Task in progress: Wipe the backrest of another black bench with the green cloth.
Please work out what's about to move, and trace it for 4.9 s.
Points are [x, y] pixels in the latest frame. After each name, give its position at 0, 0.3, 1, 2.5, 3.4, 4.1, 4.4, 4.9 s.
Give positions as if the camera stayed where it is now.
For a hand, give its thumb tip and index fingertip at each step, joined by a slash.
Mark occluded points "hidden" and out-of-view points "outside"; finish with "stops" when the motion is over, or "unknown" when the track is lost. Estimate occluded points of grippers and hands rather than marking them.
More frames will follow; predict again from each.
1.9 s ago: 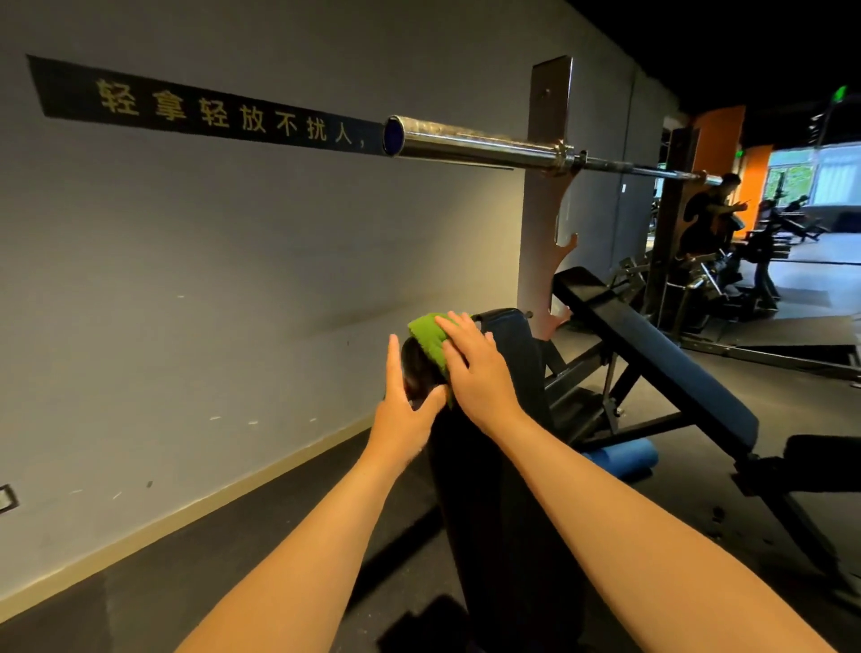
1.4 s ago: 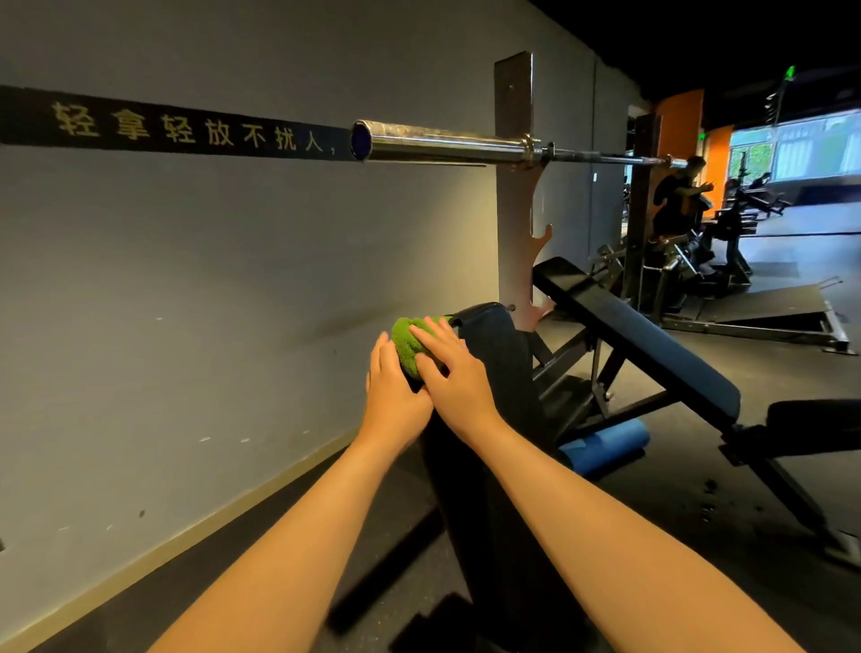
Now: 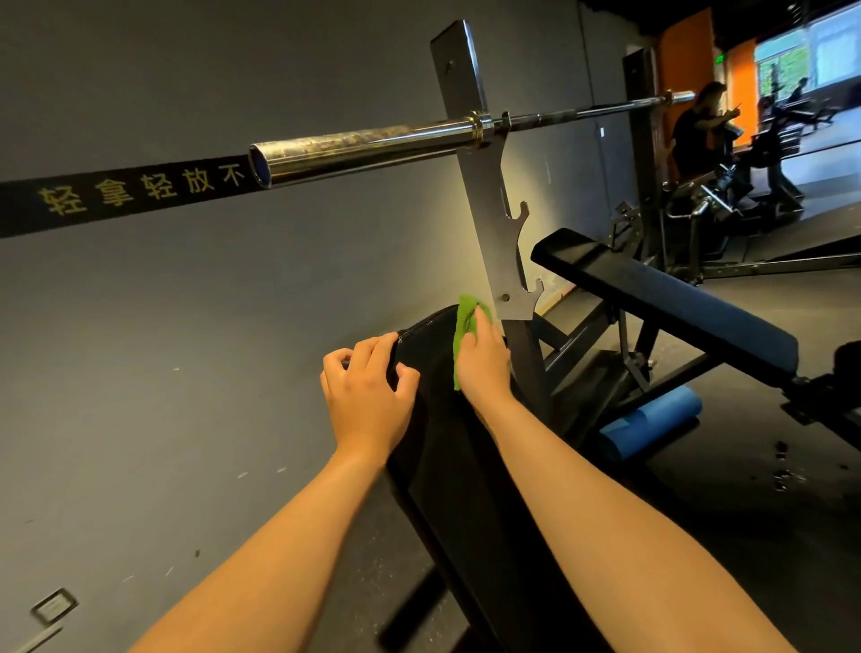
green cloth: [465, 330] [430, 326] [463, 328] [360, 387] [380, 431] [352, 389] [380, 442] [371, 424]
left hand: [399, 362]/[394, 339] [398, 364]/[393, 337] [397, 363]/[392, 338] [360, 417]/[334, 373] [344, 446]/[338, 420] [361, 400]/[325, 377] [386, 461]/[370, 433] [356, 440]/[369, 422]
right hand: [471, 330]/[477, 305] [447, 335]/[436, 303] [473, 324]/[471, 294] [373, 408]/[358, 366] [384, 479]/[362, 432] [378, 390]/[376, 361] [411, 416]/[412, 384] [408, 419]/[410, 385]

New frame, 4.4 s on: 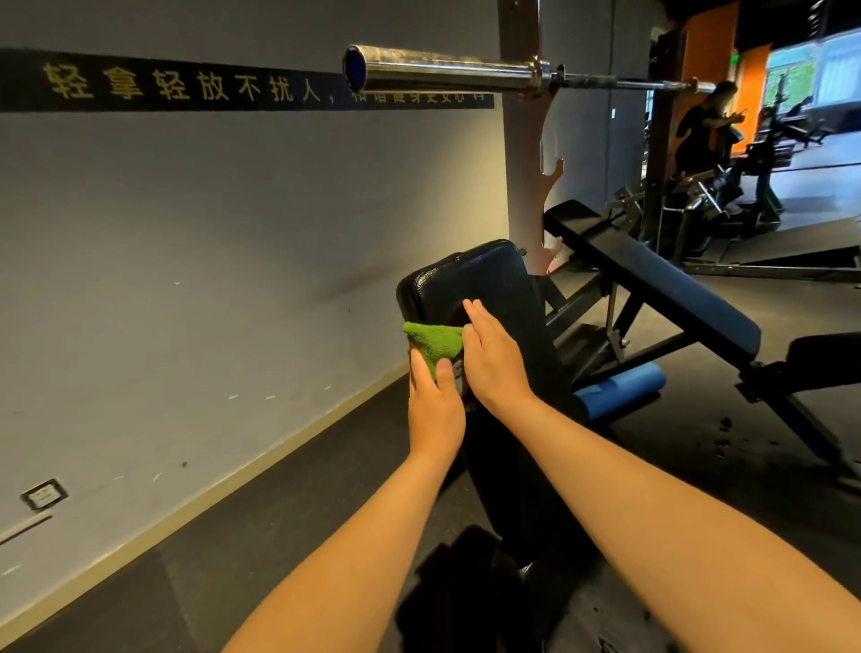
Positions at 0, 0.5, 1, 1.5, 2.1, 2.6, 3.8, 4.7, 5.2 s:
green cloth: [436, 343] [431, 327] [437, 323] [435, 329] [443, 371] [482, 318] [489, 252] [506, 272] [535, 314]
left hand: [442, 359]/[424, 337] [417, 337]/[426, 326] [419, 316]/[397, 300] [412, 330]/[400, 312] [429, 366]/[430, 370] [426, 334]/[403, 299] [459, 320]/[408, 288] [475, 333]/[430, 282] [472, 334]/[434, 288]
right hand: [470, 323]/[468, 298] [468, 324]/[467, 299] [480, 347]/[474, 308] [476, 358]/[475, 315] [472, 361]/[476, 324] [490, 324]/[483, 312] [498, 289]/[487, 247] [511, 310]/[501, 267] [535, 344]/[537, 306]

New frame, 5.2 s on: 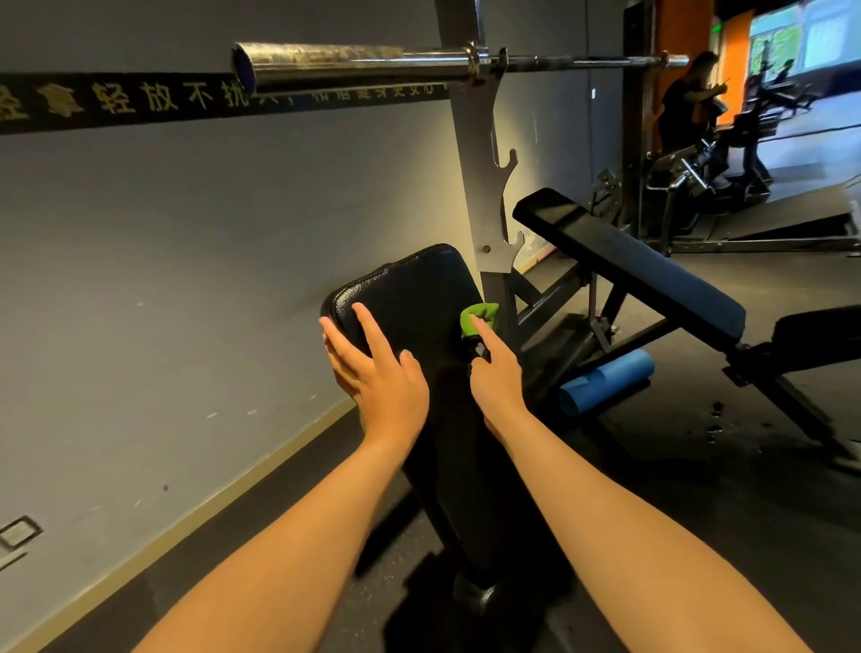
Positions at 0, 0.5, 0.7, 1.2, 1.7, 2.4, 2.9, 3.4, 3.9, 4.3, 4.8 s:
green cloth: [478, 323] [427, 334] [421, 337] [465, 301] [416, 344] [461, 329] [394, 361] [398, 426] [362, 380] [314, 345] [337, 385]
left hand: [405, 353]/[355, 307] [387, 376]/[333, 328] [382, 380]/[332, 332] [393, 377]/[335, 338] [391, 377]/[336, 338] [389, 378]/[335, 336] [367, 409]/[351, 379] [353, 432]/[368, 408] [311, 425]/[321, 399] [320, 425]/[361, 415] [312, 424]/[348, 413]
right hand: [479, 356]/[480, 314] [436, 387]/[425, 333] [421, 380]/[414, 331] [465, 343]/[465, 292] [420, 384]/[409, 345] [463, 366]/[461, 318] [396, 412]/[387, 352] [410, 487]/[382, 435] [372, 447]/[348, 403] [335, 389]/[303, 351] [358, 427]/[332, 396]

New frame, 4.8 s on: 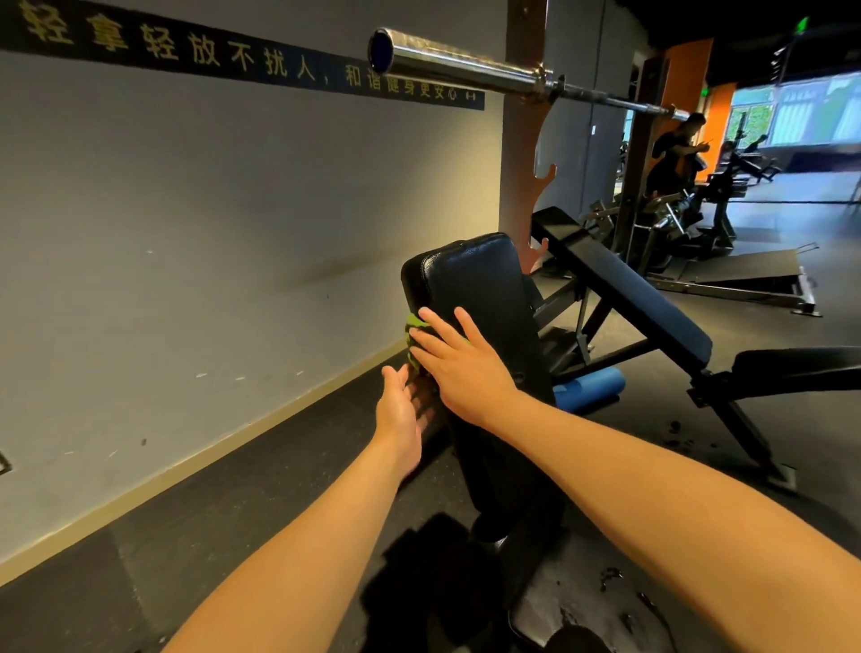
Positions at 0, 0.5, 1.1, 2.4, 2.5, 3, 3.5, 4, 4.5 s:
green cloth: [416, 334] [421, 315] [435, 348] [501, 349] [515, 338] [532, 337] [541, 317] [525, 302] [528, 362]
left hand: [389, 365]/[411, 363] [387, 327]/[409, 323] [409, 340]/[438, 338] [482, 370]/[426, 348] [482, 370]/[427, 349] [482, 369]/[430, 349] [479, 372]/[429, 348] [480, 374]/[431, 349] [476, 381]/[427, 349]
right hand: [431, 372]/[409, 343] [435, 343]/[401, 312] [449, 385]/[426, 346] [507, 391]/[498, 353] [523, 379]/[516, 339] [531, 371]/[528, 337] [532, 350]/[538, 311] [521, 340]/[523, 300] [520, 398]/[524, 358]

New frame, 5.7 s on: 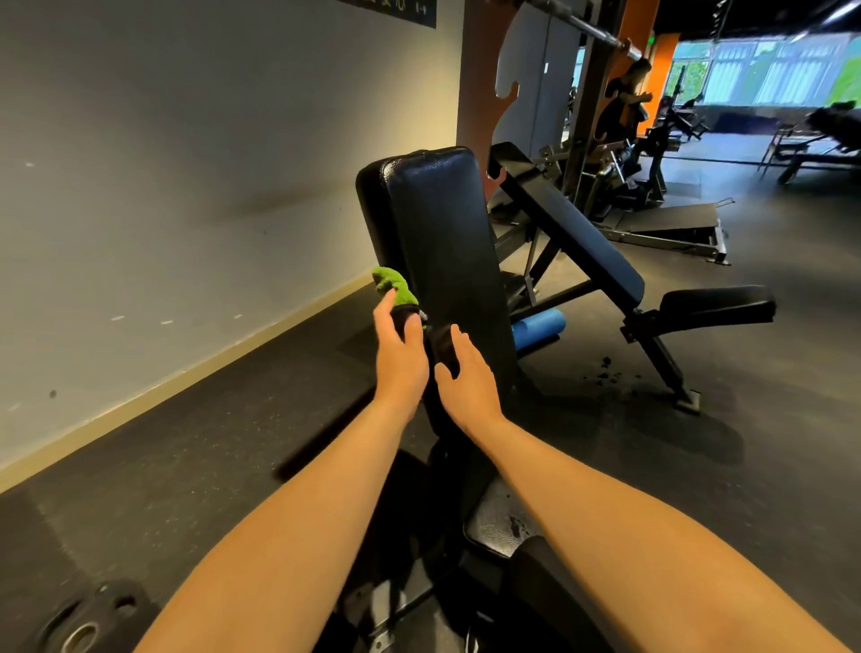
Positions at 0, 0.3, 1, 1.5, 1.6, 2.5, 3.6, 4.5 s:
green cloth: [398, 294] [413, 348] [419, 364] [418, 332] [420, 353] [426, 403] [461, 333] [440, 333]
left hand: [412, 314]/[392, 287] [430, 368]/[415, 348] [434, 382]/[421, 366] [432, 348]/[415, 329] [433, 371]/[417, 353] [437, 417]/[418, 398] [442, 347]/[407, 313] [433, 354]/[402, 324]
right hand: [441, 366]/[459, 324] [441, 370]/[456, 328] [452, 391]/[463, 347] [450, 405]/[469, 360] [453, 411]/[470, 365] [462, 443]/[472, 385] [490, 322]/[481, 314] [450, 338]/[445, 325]

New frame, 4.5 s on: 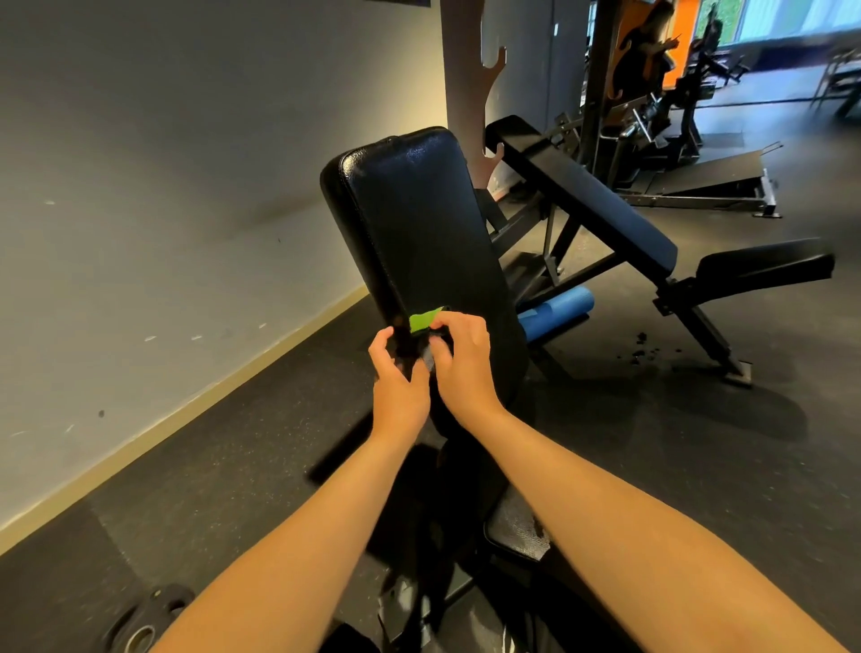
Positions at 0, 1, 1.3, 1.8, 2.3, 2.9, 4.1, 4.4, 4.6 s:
green cloth: [426, 331] [481, 290] [476, 272] [452, 273] [500, 311] [510, 307] [524, 317] [501, 282] [507, 311]
left hand: [422, 355]/[387, 325] [450, 346]/[392, 324] [451, 347]/[394, 324] stops
right hand: [438, 336]/[431, 322] [481, 306]/[483, 284] [476, 303]/[473, 270] [462, 313]/[448, 274] [495, 338]/[499, 303] [504, 331]/[513, 299] [519, 327]/[524, 314] [500, 305]/[504, 279] [504, 334]/[510, 307]

